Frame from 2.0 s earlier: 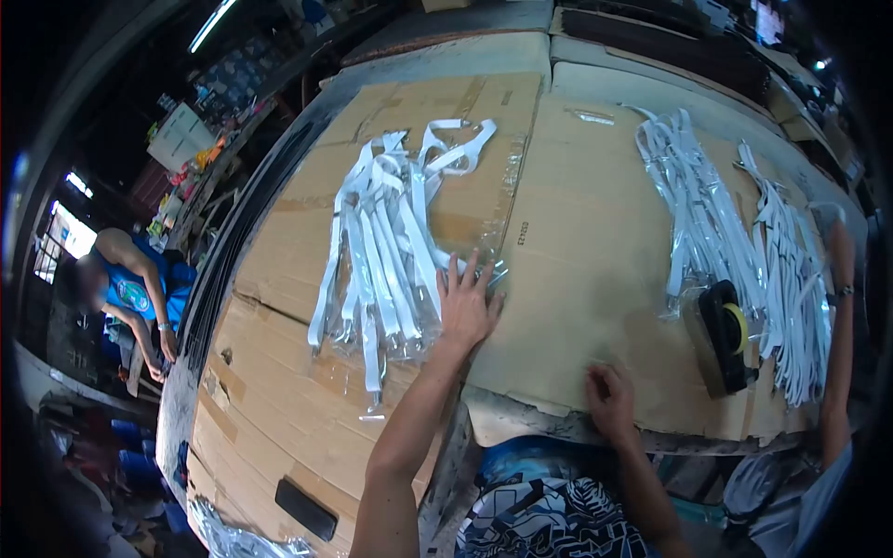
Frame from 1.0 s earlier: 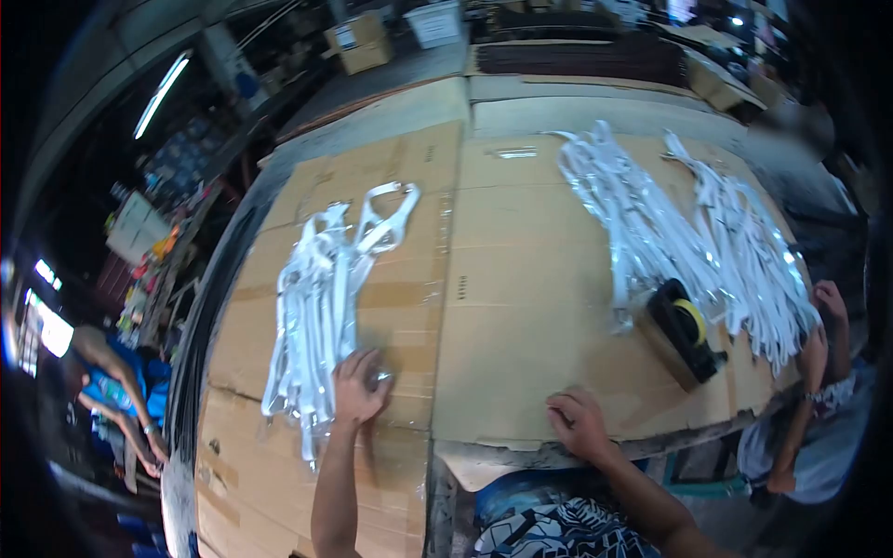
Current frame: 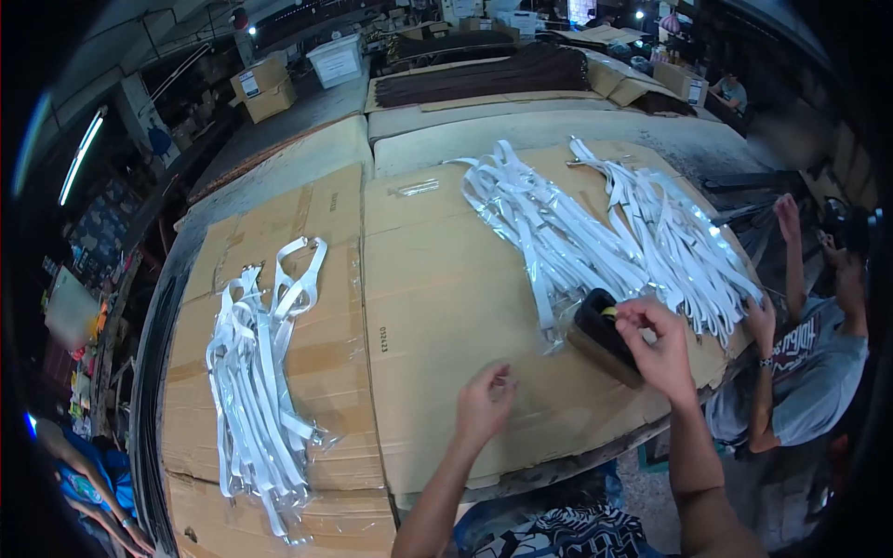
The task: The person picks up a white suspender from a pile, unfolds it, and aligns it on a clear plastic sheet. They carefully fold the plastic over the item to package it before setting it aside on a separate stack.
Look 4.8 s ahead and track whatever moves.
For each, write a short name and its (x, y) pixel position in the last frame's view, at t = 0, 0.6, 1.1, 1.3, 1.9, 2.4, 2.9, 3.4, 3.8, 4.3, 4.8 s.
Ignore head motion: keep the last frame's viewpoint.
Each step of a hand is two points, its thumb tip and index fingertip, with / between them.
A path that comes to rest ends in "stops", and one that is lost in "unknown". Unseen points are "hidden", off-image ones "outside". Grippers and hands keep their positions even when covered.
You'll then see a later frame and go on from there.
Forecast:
white Y-shaped suspender in clear plastic sleeves: (306, 285) (306, 285) (305, 282) (305, 300) (358, 298) (394, 243) (407, 259) (425, 231) (379, 111) (214, 0) (166, 9)
left hand: (514, 383)/(506, 366) (300, 360)/(295, 351) (304, 322)/(298, 326) (338, 320)/(335, 321) (386, 373)/(374, 362) (363, 423)/(360, 415) (344, 302)/(328, 283) (360, 262)/(369, 260) (313, 213)/(337, 214) (143, 32)/(175, 22) unknown
right hand: (620, 324)/(620, 312) (512, 437)/(513, 432) (512, 434)/(515, 431) (483, 399)/(486, 399) (363, 304)/(362, 310) (397, 252)/(392, 247) (405, 270)/(400, 269) (425, 238)/(417, 235) (367, 126)/(361, 123) (171, 21)/(191, 22) unknown

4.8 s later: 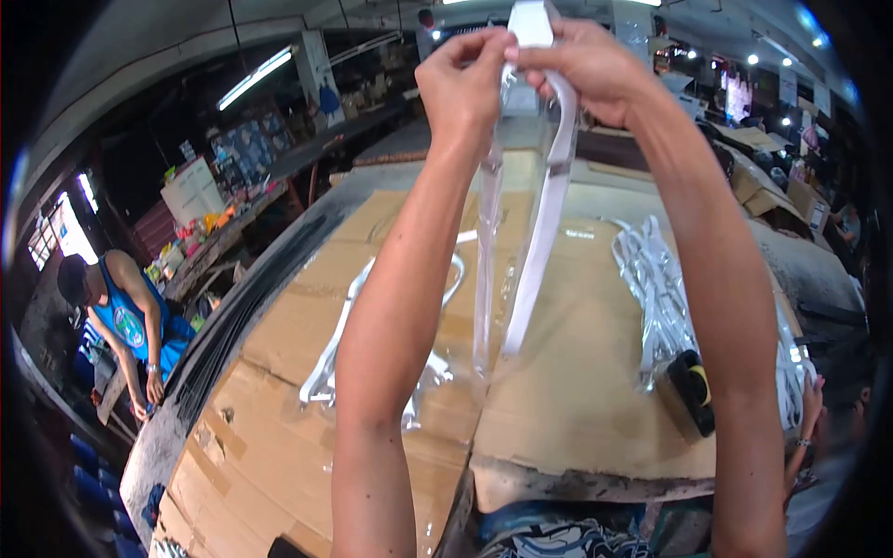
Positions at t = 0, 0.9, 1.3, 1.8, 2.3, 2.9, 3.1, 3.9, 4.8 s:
white Y-shaped suspender in clear plastic sleeves: (529, 42) (460, 174) (551, 329) (561, 370) (560, 379) (559, 385) (556, 393) stops
left hand: (504, 33)/(502, 39) (308, 360)/(298, 324) (476, 450)/(471, 424) (438, 477)/(443, 447) (545, 383)/(546, 369) (547, 404)/(537, 401) (549, 406)/(540, 400) (548, 391)/(545, 388) (546, 392)/(544, 385)
right hand: (500, 54)/(501, 51) (434, 174)/(456, 143) (543, 328)/(547, 326) (549, 375)/(549, 376) (573, 383)/(572, 373) (568, 388)/(571, 377) (568, 398)/(568, 383) (555, 407)/(559, 403) (555, 405)/(556, 401)

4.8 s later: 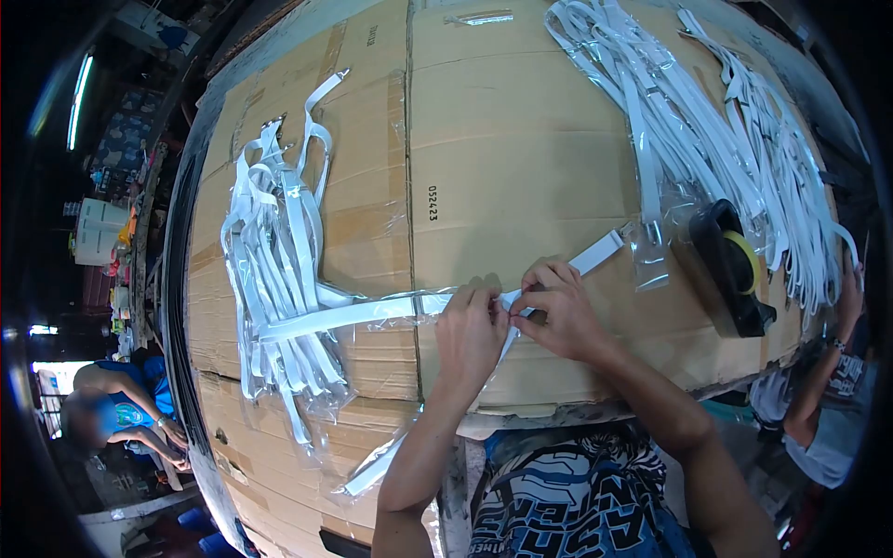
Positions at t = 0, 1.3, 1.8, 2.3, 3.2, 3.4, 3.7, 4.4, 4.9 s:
white Y-shaped suspender in clear plastic sleeves: (508, 301) (501, 312) (439, 323) (445, 317) (507, 338) (509, 338) (528, 322) (610, 318) (580, 275)
left hand: (498, 302)/(492, 291) (435, 463)/(434, 452) (395, 483)/(383, 482) (358, 464)/(322, 478) (349, 436)/(348, 426) (348, 410)/(356, 394) (342, 367)/(360, 342) (417, 214)/(419, 193) (458, 118)/(450, 126)
right hand: (517, 323)/(518, 314) (486, 317)/(480, 284) (416, 331)/(404, 303) (424, 322)/(418, 297) (487, 356)/(497, 324) (484, 344)/(501, 322) (514, 323)/(531, 311) (625, 322)/(637, 321) (592, 229)/(593, 232)

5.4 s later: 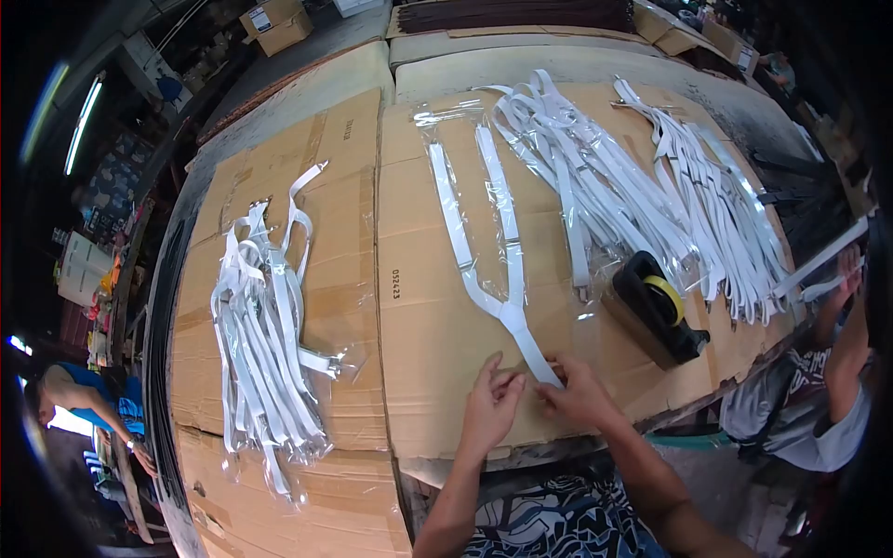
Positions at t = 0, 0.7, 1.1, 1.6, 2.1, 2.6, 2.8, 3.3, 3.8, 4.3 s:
white Y-shaped suspender in clear plastic sleeves: (512, 317) (493, 314) (493, 312) (492, 310) (493, 310) (497, 311) (497, 314) (500, 339) (505, 344) (508, 347)
left hand: (518, 375)/(505, 358) (498, 376)/(482, 365) (476, 309)/(469, 295) (475, 305)/(470, 294) (474, 307)/(472, 301) (480, 311)/(477, 303) (483, 317)/(479, 311) (496, 348)/(485, 329) (497, 351)/(492, 341) (497, 356)/(493, 351)
right hand: (534, 384)/(539, 368) (529, 416)/(532, 390) (513, 306)/(513, 294) (509, 305)/(509, 298) (512, 304)/(510, 297) (512, 305)/(513, 300) (511, 311)/(511, 305) (513, 345)/(518, 332) (519, 349)/(521, 340) (522, 352)/(524, 344)

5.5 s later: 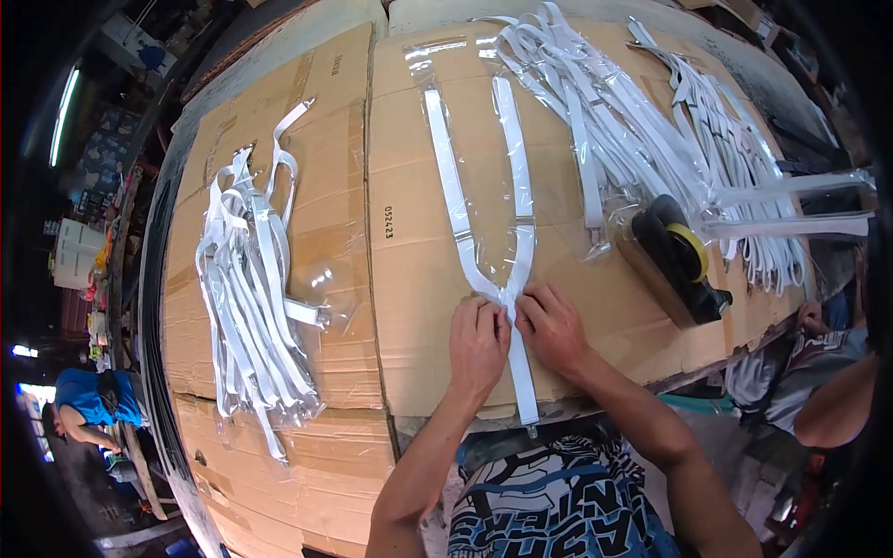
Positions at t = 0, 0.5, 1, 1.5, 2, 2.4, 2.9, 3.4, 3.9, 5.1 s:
white Y-shaped suspender in clear plastic sleeves: (507, 299) (505, 298) (505, 298) (507, 306) (527, 309) (542, 313) (545, 312) (556, 319) (514, 301) (480, 325)
left hand: (502, 313)/(497, 306) (501, 311)/(495, 292) (497, 305)/(497, 289) (478, 292)/(492, 273) (473, 319)/(483, 295) (492, 351)/(485, 297) (394, 184)/(352, 179) (376, 187)/(368, 171) (287, 374)/(271, 354) (471, 327)/(454, 317)
right hand: (521, 312)/(521, 303) (520, 309)/(520, 291) (518, 309)/(509, 287) (503, 326)/(524, 291) (542, 328)/(528, 296) (562, 327)/(555, 288) (515, 199)/(541, 182) (446, 164)/(442, 133) (345, 307)/(320, 279) (485, 340)/(491, 326)

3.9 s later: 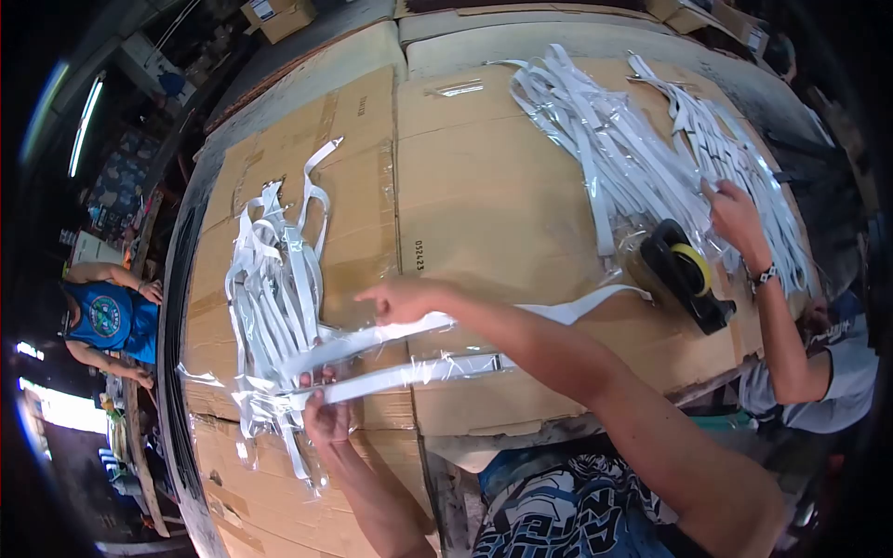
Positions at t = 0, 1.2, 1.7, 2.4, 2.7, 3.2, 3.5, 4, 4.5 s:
white Y-shaped suspender in clear plastic sleeves: (537, 324) (507, 345) (504, 350) (513, 353) (516, 350) (515, 338) (513, 341) (510, 342) (505, 342)
left hand: (323, 391)/(308, 372) (500, 348)/(483, 339) (491, 346)/(485, 344) (488, 390)/(482, 363) (480, 385)/(483, 355) (472, 376)/(443, 370) (480, 374)/(458, 362) (497, 341)/(492, 334) (496, 342)/(493, 335)
right hand: (381, 331)/(356, 305) (511, 360)/(517, 346) (514, 365)/(517, 350) (520, 368)/(519, 355) (529, 366)/(525, 354) (531, 350)/(529, 345) (530, 353)/(531, 347) (522, 358)/(524, 348) (516, 358)/(517, 346)

